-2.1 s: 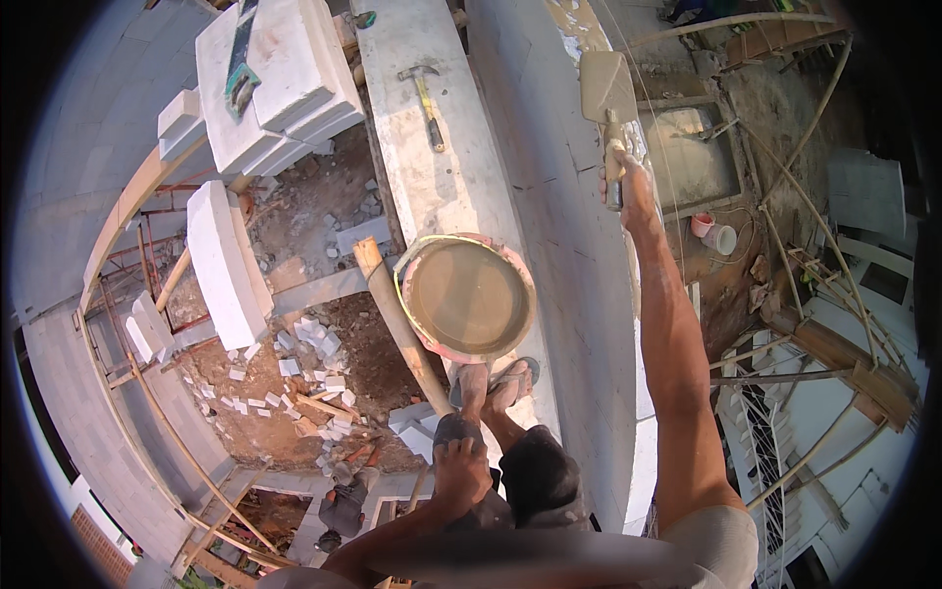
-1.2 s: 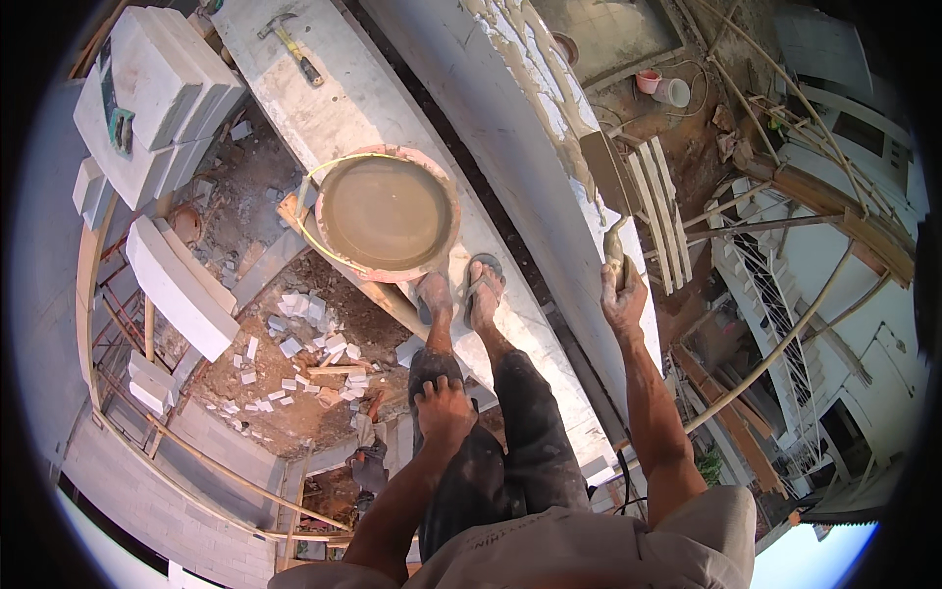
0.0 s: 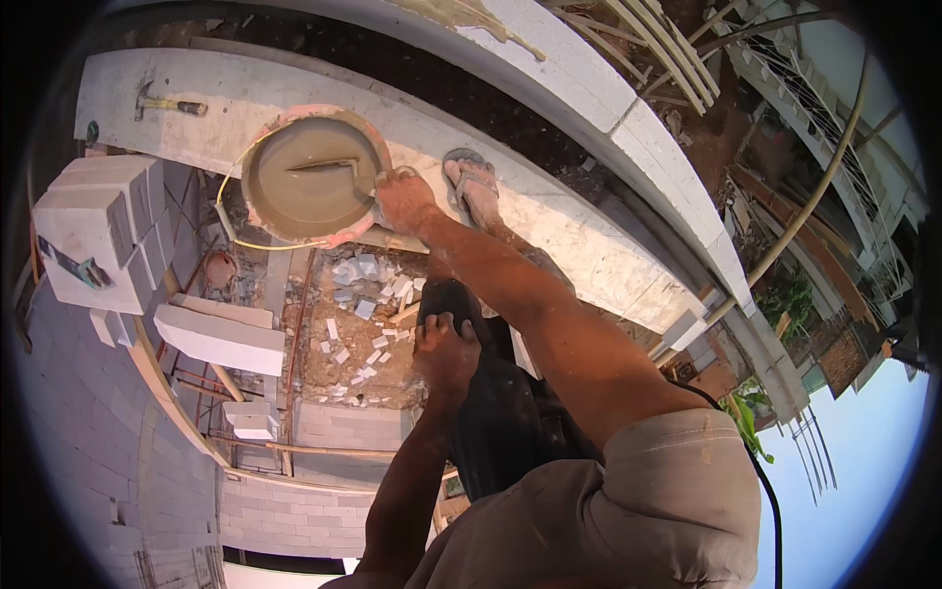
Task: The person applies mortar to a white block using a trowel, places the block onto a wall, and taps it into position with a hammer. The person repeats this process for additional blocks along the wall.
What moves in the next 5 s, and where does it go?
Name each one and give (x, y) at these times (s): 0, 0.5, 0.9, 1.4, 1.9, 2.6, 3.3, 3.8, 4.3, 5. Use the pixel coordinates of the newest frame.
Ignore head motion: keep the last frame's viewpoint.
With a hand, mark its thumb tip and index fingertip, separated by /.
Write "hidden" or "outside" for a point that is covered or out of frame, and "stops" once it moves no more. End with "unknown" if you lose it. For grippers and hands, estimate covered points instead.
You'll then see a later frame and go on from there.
mortar trowel: (339, 166) (351, 183) (409, 98) (630, 113) (524, 70) (582, 118) (357, 193) (603, 99) (596, 115) (455, 96)
left hand: (465, 323)/(449, 321) (470, 316)/(451, 311) (468, 313)/(450, 308) (460, 318)/(442, 314) (455, 319)/(438, 314) (458, 324)/(442, 318) (467, 319)/(451, 315) (454, 319)/(437, 311) (447, 322)/(430, 314) (464, 316)/(447, 313)
right hand: (388, 204)/(388, 194) (402, 202)/(423, 185) (502, 144)/(510, 165) (639, 177)/(653, 165) (559, 142)/(577, 133) (595, 197)/(612, 178) (416, 201)/(441, 213) (629, 168)/(641, 154) (603, 185)/(624, 171) (508, 158)/(517, 131)

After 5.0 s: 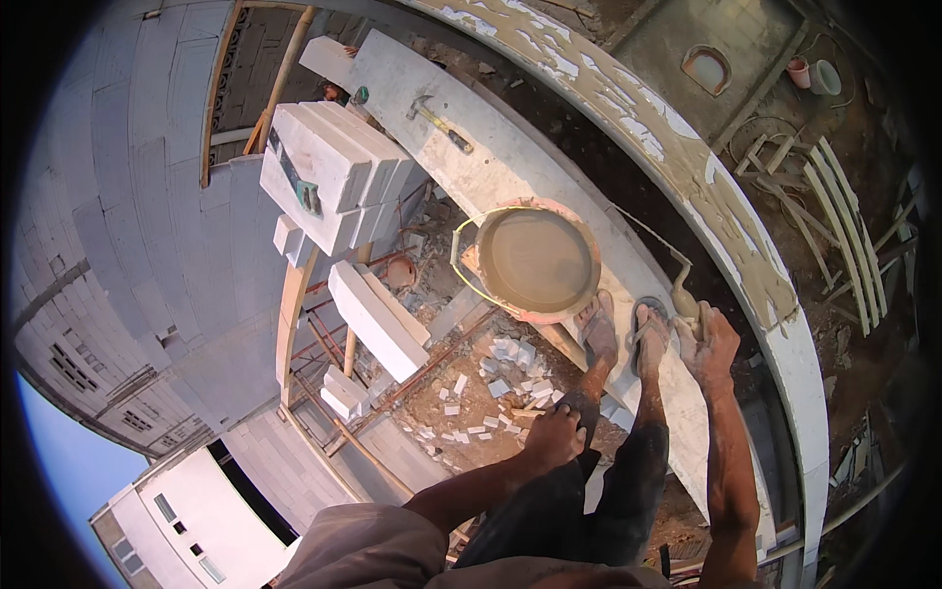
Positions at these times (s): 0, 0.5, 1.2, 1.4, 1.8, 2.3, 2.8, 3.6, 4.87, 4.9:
mortar trowel: (665, 253) (574, 266) (610, 72) (685, 147) (793, 374) (799, 377) (556, 282) (669, 334) (795, 384) (784, 382)
left hand: (584, 430)/(572, 421) (593, 436)/(584, 422) (588, 428)/(579, 417) (576, 422)/(569, 412) (557, 408)/(550, 399) (563, 411)/(557, 397) (562, 415)/(554, 403) (582, 448)/(572, 435) (588, 460)/(578, 447) (588, 459)/(577, 447)
right hand: (683, 322)/(699, 302) (605, 311)/(620, 317) (638, 131)/(669, 132) (706, 231)/(726, 230) (779, 424)/(790, 434) (775, 417)/(782, 424) (594, 324)/(609, 309) (706, 388)/(700, 407) (772, 432)/(784, 426) (763, 435)/(775, 428)

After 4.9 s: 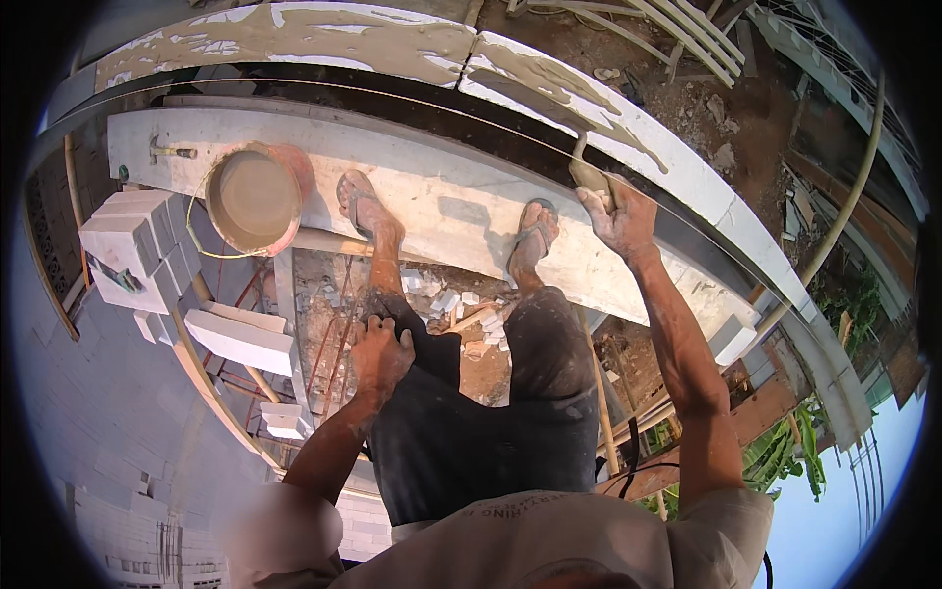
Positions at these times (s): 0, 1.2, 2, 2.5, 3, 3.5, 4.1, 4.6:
mortar trowel: (559, 118) (352, 157) (666, 172) (658, 147) (602, 136) (236, 205) (243, 173) (232, 172)
left hand: (405, 334)/(390, 328) (398, 324)/(383, 315) (419, 329)/(401, 322) (419, 327)/(402, 320) (425, 326)/(408, 320) (384, 303)/(378, 299) (328, 306)/(333, 306) (259, 330)/(278, 339)
right hand: (578, 191)/(597, 177) (431, 193)/(458, 205) (656, 226)/(675, 213) (654, 196)/(674, 186) (626, 193)/(641, 180) (316, 203)/(309, 187) (306, 126)/(302, 124) (299, 97)/(283, 86)

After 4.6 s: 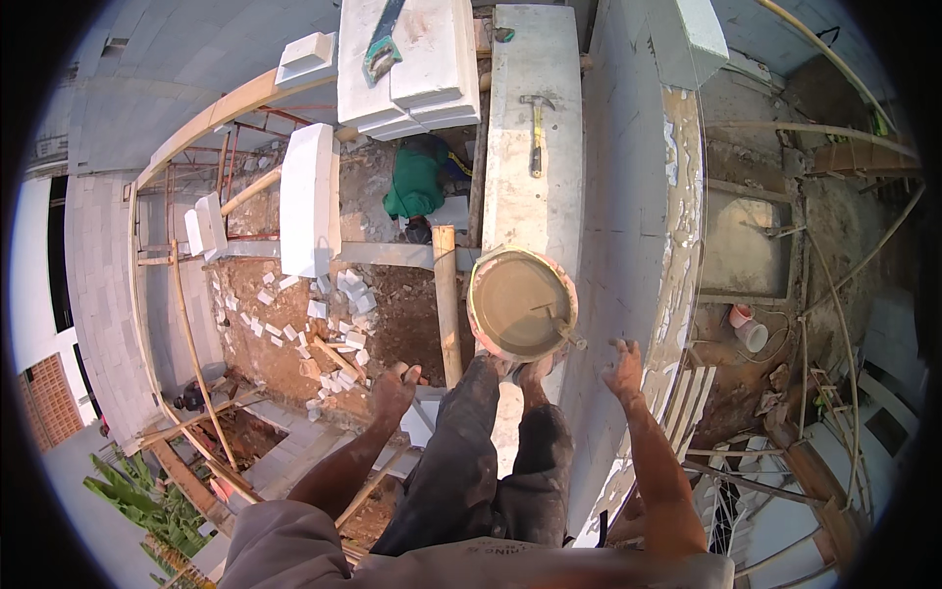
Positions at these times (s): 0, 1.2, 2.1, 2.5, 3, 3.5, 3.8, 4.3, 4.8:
white concrete block: (433, 47) (433, 47) (412, 36) (415, 35) (435, 36) (460, 58) (508, 114) (548, 224) (549, 240)
blue hand saw with green handle: (384, 32) (384, 31) (357, 52) (363, 45) stops
left hand: (420, 368)/(410, 379) (397, 84)/(379, 83) (382, 91)/(366, 92) (406, 92)/(391, 102) (427, 102)/(420, 113) (418, 91)/(429, 104) (453, 147)/(458, 161) (510, 219)/(515, 237) (504, 220)/(502, 245)
right hand: (605, 362)/(612, 342) (516, 91)/(521, 98) (451, 65)/(471, 67) (465, 60)/(472, 75) (482, 59)/(484, 74) (486, 103)/(516, 123) (543, 144)/(546, 181) (593, 282)/(566, 300) (581, 287)/(558, 294)

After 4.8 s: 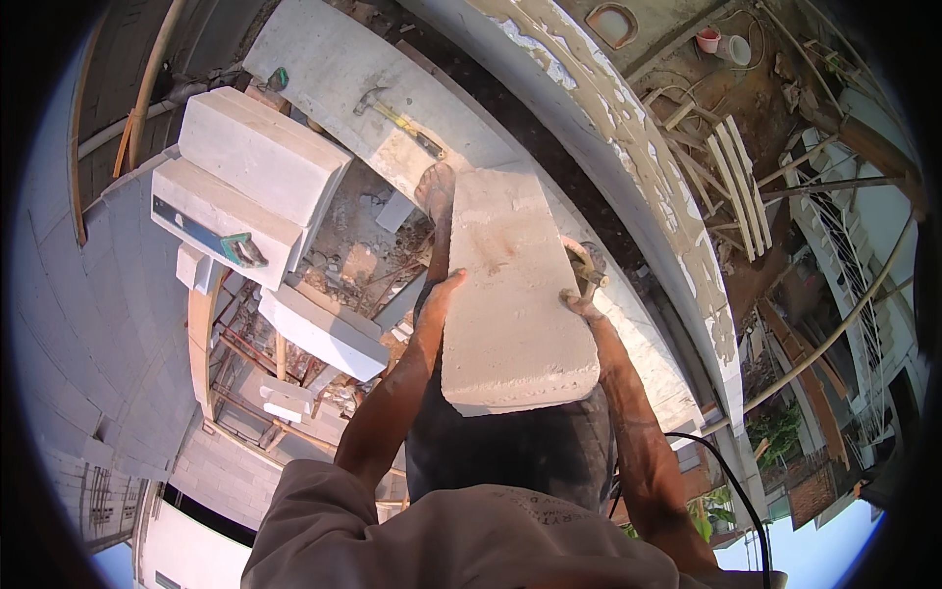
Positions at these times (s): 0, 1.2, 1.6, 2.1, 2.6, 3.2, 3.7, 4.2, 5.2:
mortar trowel: (583, 259) (557, 266) (586, 300) (631, 382) (532, 310) (536, 387) (565, 386) (593, 346) (649, 277)
white concrete block: (512, 289) (497, 304) (523, 302) (519, 252) (514, 249) (503, 234) (515, 238) (520, 228) (508, 223)
left hand: (462, 271)/(480, 277) (436, 341)/(417, 315) (461, 328)/(436, 307) (430, 286)/(410, 266) (386, 286)/(417, 239) (376, 266)/(391, 224) (380, 273)/(395, 232) (382, 282)/(377, 222) (383, 279)/(388, 241)
right hand: (571, 300)/(557, 296) (561, 275)/(562, 270) (604, 308)/(617, 293) (698, 415)/(704, 392) (633, 343)/(651, 295) (571, 388)/(553, 392) (629, 407)/(651, 357) (648, 364)/(666, 322) (665, 300)/(674, 293)

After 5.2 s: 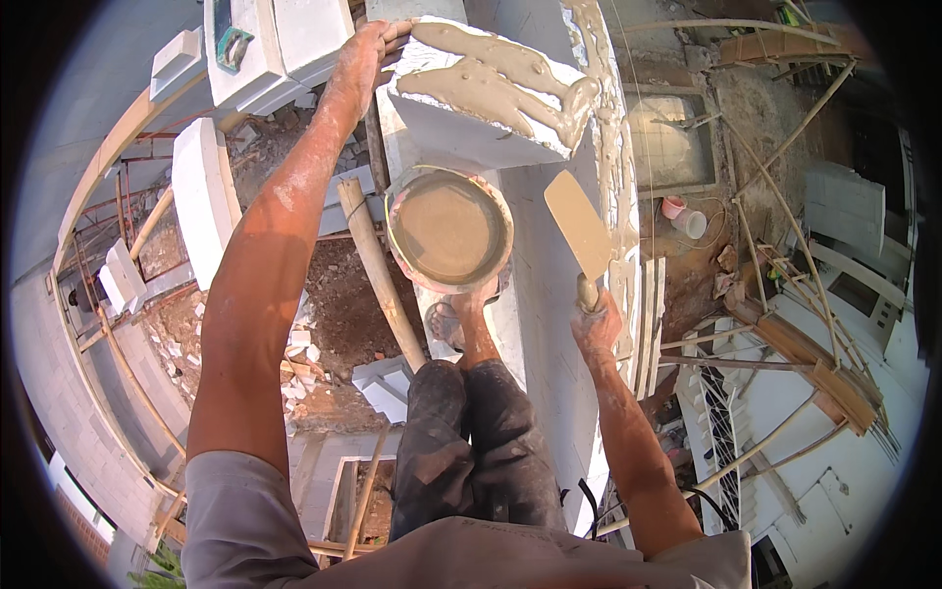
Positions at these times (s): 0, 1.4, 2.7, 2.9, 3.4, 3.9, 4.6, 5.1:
mortar trowel: (581, 243) (474, 251) (474, 251) (474, 251) (474, 251) (474, 251) hidden hidden
white concrete block: (486, 103) (489, 111) (452, 107) (455, 103) (415, 78) (384, 63) (366, 55) (385, 7)
left hand: (389, 23)/(403, 29) (383, 44)/(421, 41) (394, 9)/(420, 26) (391, 10)/(413, 28) (345, 20)/(380, 28) (318, 25)/(353, 29) (365, 16)/(395, 21) (350, 29)/(382, 31)
right hand: (579, 302)/(591, 297) (508, 160)/(511, 119) (493, 166)/(536, 130) (496, 157)/(537, 123) (472, 141)/(515, 90) (444, 136)/(477, 72) (424, 116)/(451, 63) (435, 54)/outside

